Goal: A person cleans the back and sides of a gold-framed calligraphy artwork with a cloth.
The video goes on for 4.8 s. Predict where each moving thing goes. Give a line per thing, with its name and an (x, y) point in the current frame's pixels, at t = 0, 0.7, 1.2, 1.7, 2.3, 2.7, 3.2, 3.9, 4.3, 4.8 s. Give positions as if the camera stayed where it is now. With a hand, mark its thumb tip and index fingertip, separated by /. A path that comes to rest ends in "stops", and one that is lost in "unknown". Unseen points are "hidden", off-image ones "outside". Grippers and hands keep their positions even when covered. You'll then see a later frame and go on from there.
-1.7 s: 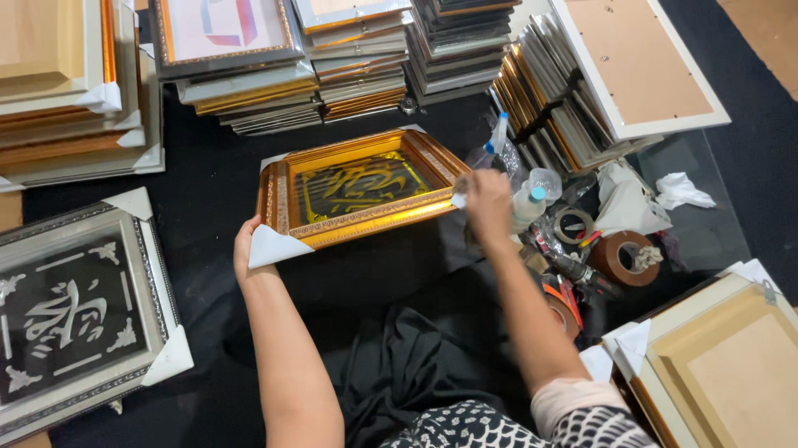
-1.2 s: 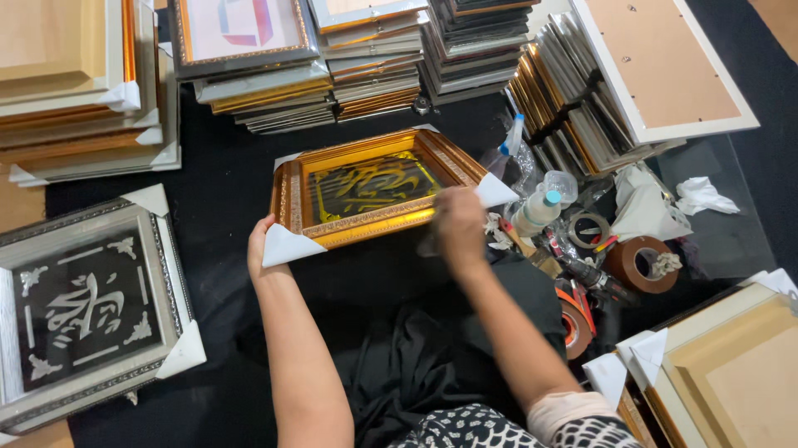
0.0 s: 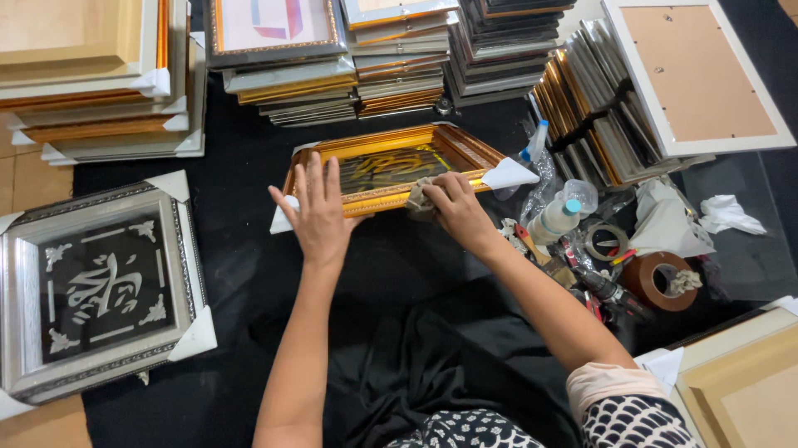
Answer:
gold-framed calligraphy artwork: (389, 168) (391, 166) (392, 169) (385, 176) (383, 154) (390, 144) (386, 155) (374, 147) (374, 146) (386, 145)
grey-brown cleaning cloth: (423, 199) (475, 211) (431, 224) (504, 215) (523, 150) (541, 109) (534, 89) (455, 91) (483, 79) (516, 112)
left hand: (363, 215)/(334, 157) (357, 219)/(330, 170) (357, 225)/(332, 178) (358, 239)/(337, 193) (348, 154)/(347, 143) (356, 140)/(347, 127) (348, 123)/(330, 131) (340, 73)/(340, 84) (329, 61)/(343, 86) (346, 88)/(342, 96)
right hand: (437, 204)/(423, 186) (491, 211)/(473, 198) (466, 217)/(454, 197) (507, 197)/(502, 201) (527, 129)/(518, 129) (546, 74)/(538, 92) (544, 61)/(552, 89) (420, 102)/(459, 67) (471, 88)/(497, 48) (507, 100)/(528, 74)

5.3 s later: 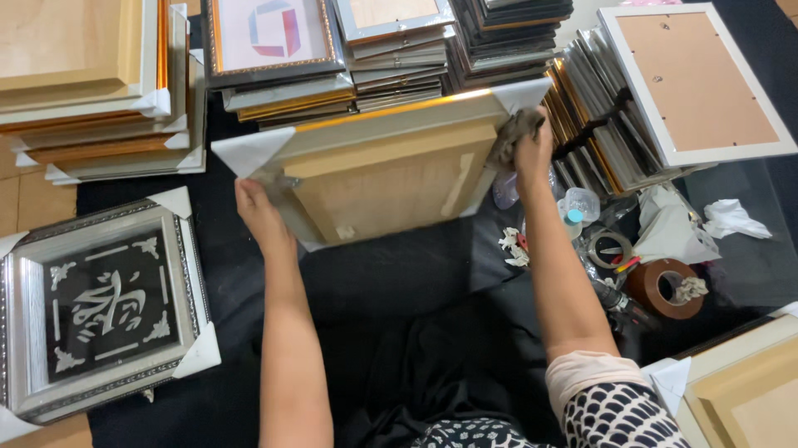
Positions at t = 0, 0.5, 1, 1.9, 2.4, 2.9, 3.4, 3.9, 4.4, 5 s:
gold-framed calligraphy artwork: (389, 177) (392, 213) (386, 209) stops
grey-brown cleaning cloth: (515, 137) (507, 158) (513, 138) (388, 129) (382, 137) (329, 162) (234, 171) (247, 173) (312, 159) (361, 163)
left hand: (241, 178)/(253, 164) (264, 190)/(272, 183) (253, 183)/(261, 180) (257, 189)/(269, 184) (251, 191)/(264, 183) (255, 192)/(269, 184) (235, 207)/(258, 186) (233, 203)/(258, 180) (236, 201)/(264, 177) (239, 200)/(265, 179)
right hand: (525, 125)/(524, 107) (511, 136)/(543, 121) (507, 152)/(541, 115) (372, 153)/(366, 136) (371, 156)/(370, 115) (307, 173)/(296, 168) (244, 188)/(234, 187) (247, 188)/(252, 187) (311, 152)/(304, 145) (341, 174)/(333, 171)

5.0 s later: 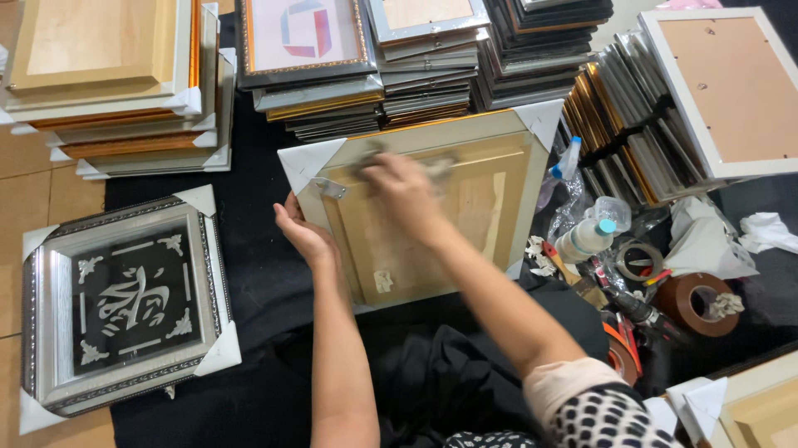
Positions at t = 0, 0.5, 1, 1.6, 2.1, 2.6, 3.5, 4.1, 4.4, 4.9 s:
grey-brown cleaning cloth: (397, 165) (498, 150) (484, 167) (499, 149) (489, 157) (548, 150) (548, 134) (521, 218) (528, 154) (501, 142)
right hand: (376, 176)/(369, 173) (509, 153)/(496, 145) (498, 161)/(482, 157) (489, 158)/(475, 156) (480, 154)/(464, 150) (558, 160)/(555, 137) (556, 152)/(554, 123) (532, 215)/(528, 205) (534, 161)/(532, 140) (508, 151)/(497, 143)

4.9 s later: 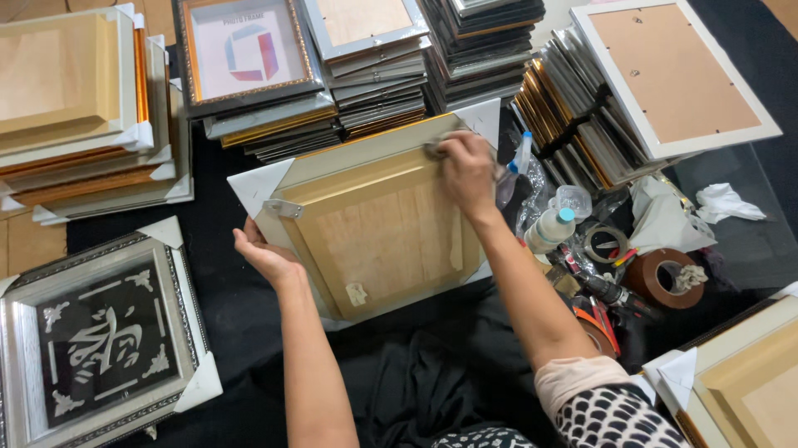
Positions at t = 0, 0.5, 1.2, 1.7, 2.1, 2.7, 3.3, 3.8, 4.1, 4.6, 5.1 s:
gold-framed calligraphy artwork: (375, 218) (374, 221) (375, 224) (376, 223) (382, 222) (381, 224) (382, 227) (380, 224) (385, 225) (382, 233) (387, 229)
grey-brown cleaning cloth: (444, 146) (358, 183) (337, 168) (281, 186) (308, 201) (265, 202) (251, 221) (282, 230) (278, 220) (305, 218) (315, 218)
left hand: (234, 225)/(254, 200) (230, 227)/(251, 200) (228, 223)/(252, 194) (229, 224)/(251, 194) (227, 226)/(250, 198) (218, 235)/(249, 202) (208, 248)/(248, 204) (200, 248)/(250, 204) (205, 249)/(253, 204) (205, 253)/(249, 212) (243, 284)/(240, 272)
right hand: (452, 153)/(440, 147) (361, 182)/(344, 175) (327, 171)/(313, 167) (294, 182)/(270, 172) (305, 189)/(298, 195) (273, 169)/(270, 188) (263, 263)/(240, 250) (293, 263)/(276, 244) (277, 248)/(274, 242) (309, 199)/(294, 188) (322, 187)/(301, 164)

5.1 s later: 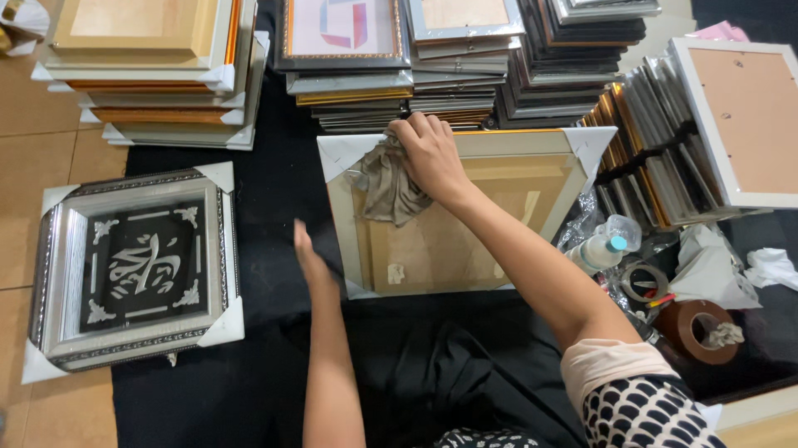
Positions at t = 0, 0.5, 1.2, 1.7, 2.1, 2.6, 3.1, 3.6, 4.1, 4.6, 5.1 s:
gold-framed calligraphy artwork: (459, 210) (488, 206) (439, 171) (435, 193) (440, 194) stops
grey-brown cleaning cloth: (391, 184) (413, 183) (542, 140) (522, 175) (528, 177) (530, 180) (541, 164) (503, 167) (380, 167) (455, 159) (468, 169)
left hand: (301, 234)/(297, 223) (355, 275)/(348, 257) (298, 178)/(308, 169) (317, 176)/(316, 166) (320, 178)/(324, 169) (294, 129)/(315, 117) (300, 125)/(318, 122) (302, 130)/(320, 124) (303, 135)/(322, 127) stops
right hand: (404, 156)/(395, 129) (450, 177)/(435, 134) (581, 99)/(585, 97) (556, 148)/(557, 145) (557, 150)/(557, 148) (563, 156)/(560, 149) (558, 146)/(591, 138) (459, 156)/(468, 137) (384, 184)/(376, 154) (459, 155)/(457, 138) (477, 152)/(475, 144)

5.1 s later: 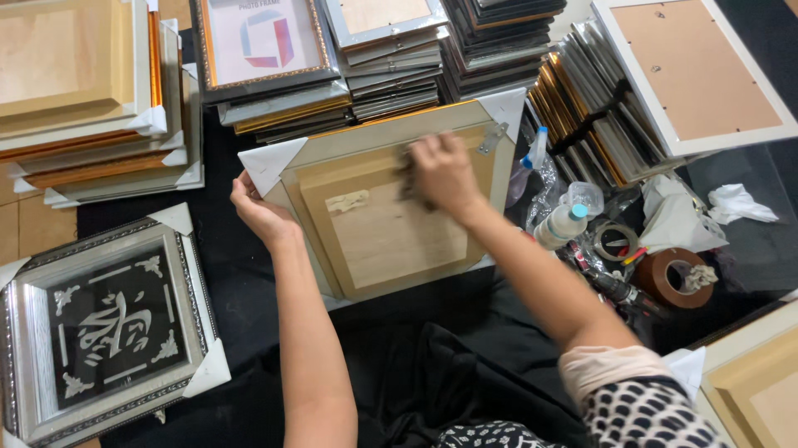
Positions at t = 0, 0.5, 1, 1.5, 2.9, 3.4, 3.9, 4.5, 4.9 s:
grey-brown cleaning cloth: (414, 177) (460, 164) (453, 122) (419, 116) (398, 129) (386, 126) (417, 122) (354, 149) (319, 165)
right hand: (419, 158)/(415, 150) (458, 137)/(468, 130) (470, 131)/(473, 105) (433, 128)/(420, 106) (405, 145)/(404, 127) (399, 150)/(388, 120) (417, 136)/(420, 115) (360, 159)/(347, 137) (297, 188)/(290, 182)

